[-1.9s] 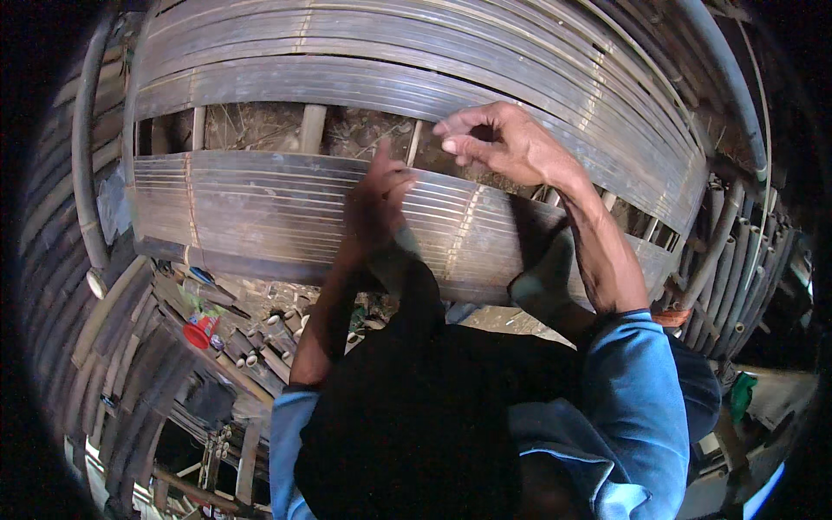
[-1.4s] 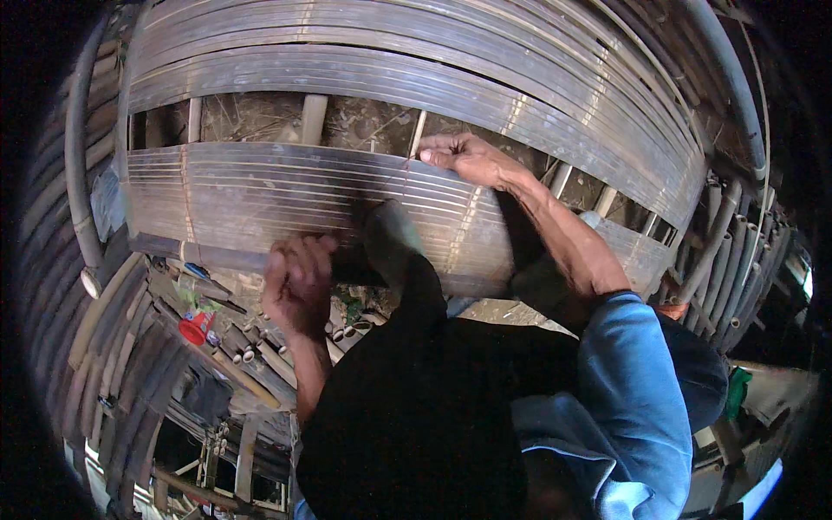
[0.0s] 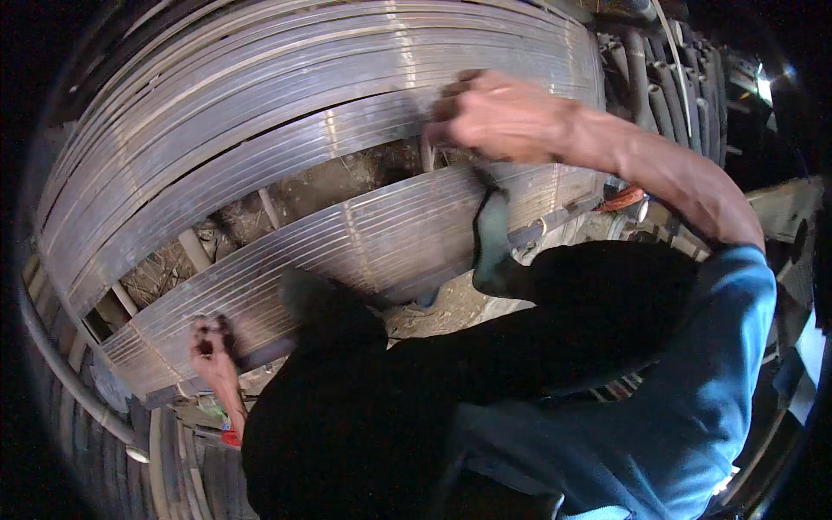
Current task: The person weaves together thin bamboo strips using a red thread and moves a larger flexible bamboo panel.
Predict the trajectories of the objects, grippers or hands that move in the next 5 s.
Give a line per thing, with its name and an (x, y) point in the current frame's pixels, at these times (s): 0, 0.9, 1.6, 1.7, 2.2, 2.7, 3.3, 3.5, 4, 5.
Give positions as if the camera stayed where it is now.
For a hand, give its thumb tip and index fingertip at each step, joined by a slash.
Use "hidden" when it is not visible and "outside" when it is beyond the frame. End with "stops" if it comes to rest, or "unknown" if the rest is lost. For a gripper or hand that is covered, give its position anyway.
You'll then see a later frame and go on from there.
red thread: (435, 162) (391, 245) (395, 166) (402, 163) (429, 175) (430, 196) (403, 261) (439, 190) (439, 190) hidden
red thread: hidden hidden hidden hidden hidden hidden hidden (582, 161) (565, 172) (625, 133)
left hand: (213, 325)/(211, 320) (402, 258)/(392, 238) (366, 172)/(356, 175) (386, 160)/(381, 164) (440, 188)/(436, 181) (431, 282)/(422, 309) (353, 279)/(356, 308) (230, 284)/(235, 293) (466, 88)/(476, 78) (539, 120)/(536, 131)
right hand: (476, 140)/(453, 139) (404, 254)/(399, 247) (428, 152)/(421, 147) (420, 151)/(413, 146) (444, 164)/(438, 163) (419, 157)/(414, 152) (408, 253)/(418, 235) (496, 168)/(505, 153) (547, 178)/(549, 178) (621, 139)/(619, 127)

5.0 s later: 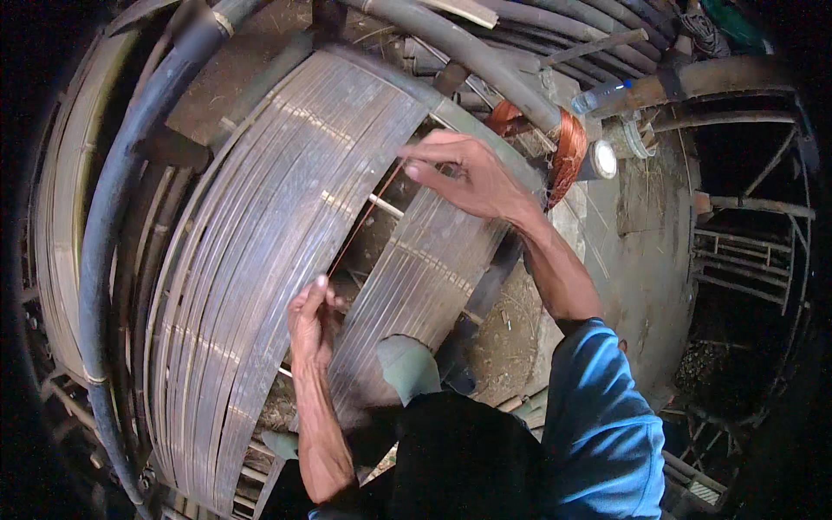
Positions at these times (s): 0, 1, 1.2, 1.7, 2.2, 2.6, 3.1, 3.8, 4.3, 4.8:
red thread: (364, 214) (392, 219) (388, 213) (408, 205) (422, 226) (413, 223) (407, 216) (428, 231) (425, 212) (412, 212)
thin bamboo strip: hidden hidden hidden hidden hidden hidden (316, 273) (322, 269) (329, 309) (331, 340)
left hand: (320, 279)/(330, 289) (379, 240)/(371, 241) (378, 221)/(380, 225) (377, 228)/(385, 220) (385, 225)/(386, 217) (385, 224)/(392, 217) (395, 232)/(397, 231) (325, 270)/(321, 259) (330, 319)/(318, 317) (326, 350)/(323, 354)
right hand: (408, 180)/(397, 160) (405, 193)/(400, 186) (396, 197)/(385, 191) (451, 186)/(448, 183) (627, 294)/(626, 294) (443, 236)/(460, 211) (450, 177)/(441, 194) (458, 236)/(466, 257) (448, 205)/(462, 202) (404, 183)/(413, 166)

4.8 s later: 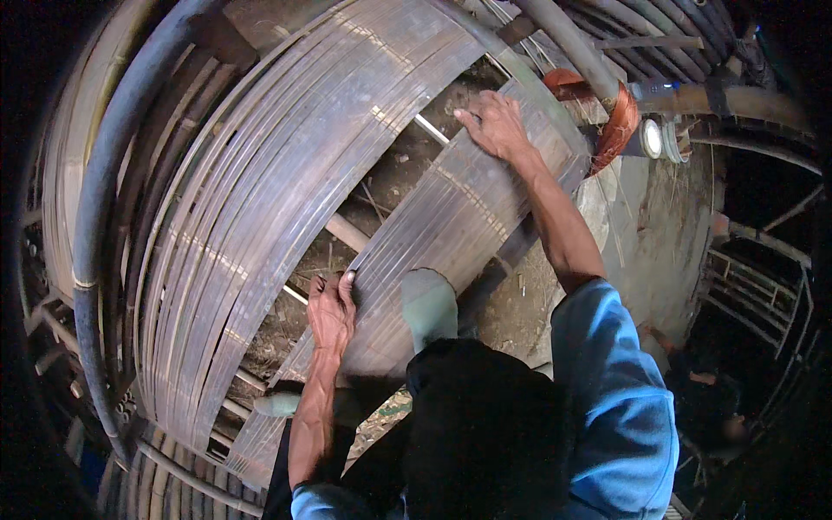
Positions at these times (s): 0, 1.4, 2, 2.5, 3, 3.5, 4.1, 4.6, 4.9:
red thread: (462, 149) (476, 206) (470, 199) (410, 132) (433, 141) (450, 140) (459, 156) (456, 137) (456, 140)
thin bamboo strip: (354, 265) (324, 304) stops
left hand: (346, 276)/(341, 282) (443, 210)/(439, 211) (434, 186)/(436, 198) (327, 179)/(326, 173) (427, 142)/(433, 146) (451, 152)/(449, 141) (523, 273)/(533, 263) (432, 154)/(433, 148) (429, 155)/(432, 159)
right hand: (460, 118)/(470, 105) (520, 220)/(531, 210) (484, 247)/(488, 221) (470, 127)/(469, 122) (444, 140)/(442, 141) (461, 147)/(460, 144) (467, 177)/(471, 187) (516, 112)/(498, 114) (513, 102)/(514, 124)

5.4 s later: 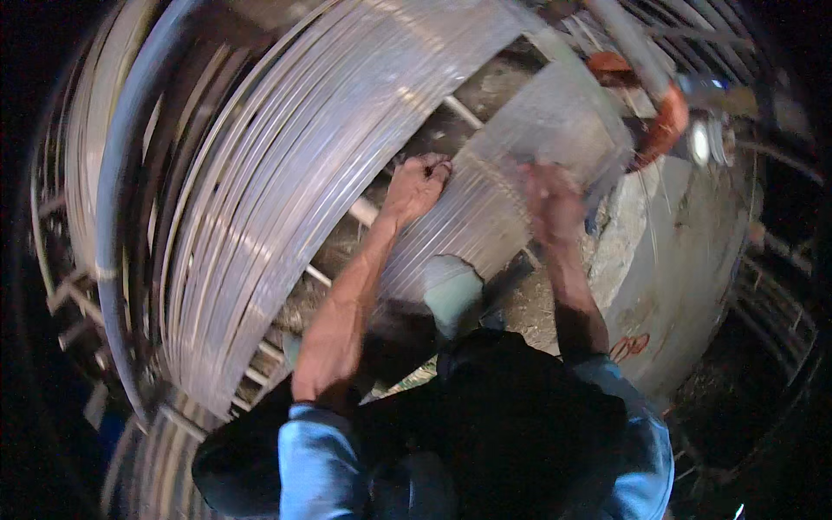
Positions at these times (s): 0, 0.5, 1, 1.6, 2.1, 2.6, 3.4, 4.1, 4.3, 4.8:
red thread: hidden (344, 302) (344, 302) (341, 321) (326, 325) (287, 326) (330, 292) (326, 288) (322, 288) (331, 289)
left hand: (442, 165)/(440, 160) (254, 289)/(252, 275) (295, 409)/(288, 400) (347, 338)/(351, 335) (349, 336)/(334, 330) (285, 335)/(288, 334) (341, 290)/(327, 273) (341, 273)/(329, 257) (349, 279)/(329, 256) (318, 286)/(308, 275)
right hand: (544, 171)/(534, 172) (441, 225)/(430, 212) (356, 304)/(347, 302) (359, 303)/(351, 299) (341, 293)/(333, 289) (342, 275)/(344, 264) (345, 267)/(345, 264) (341, 275)/(344, 275) (335, 269)/(338, 267) (356, 249)/(361, 244)

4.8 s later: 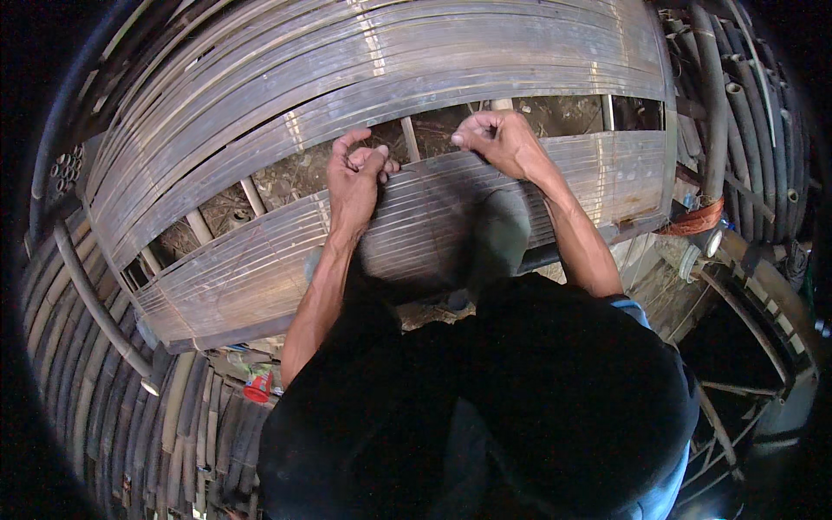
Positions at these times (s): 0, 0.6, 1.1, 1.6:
left hand: (384, 149)/(374, 132) (398, 138)/(397, 133) (389, 143)/(398, 128) (410, 181)/(400, 156)
right hand: (460, 139)/(463, 138) (437, 136)/(426, 116) (457, 130)/(458, 130) (440, 123)/(445, 124)

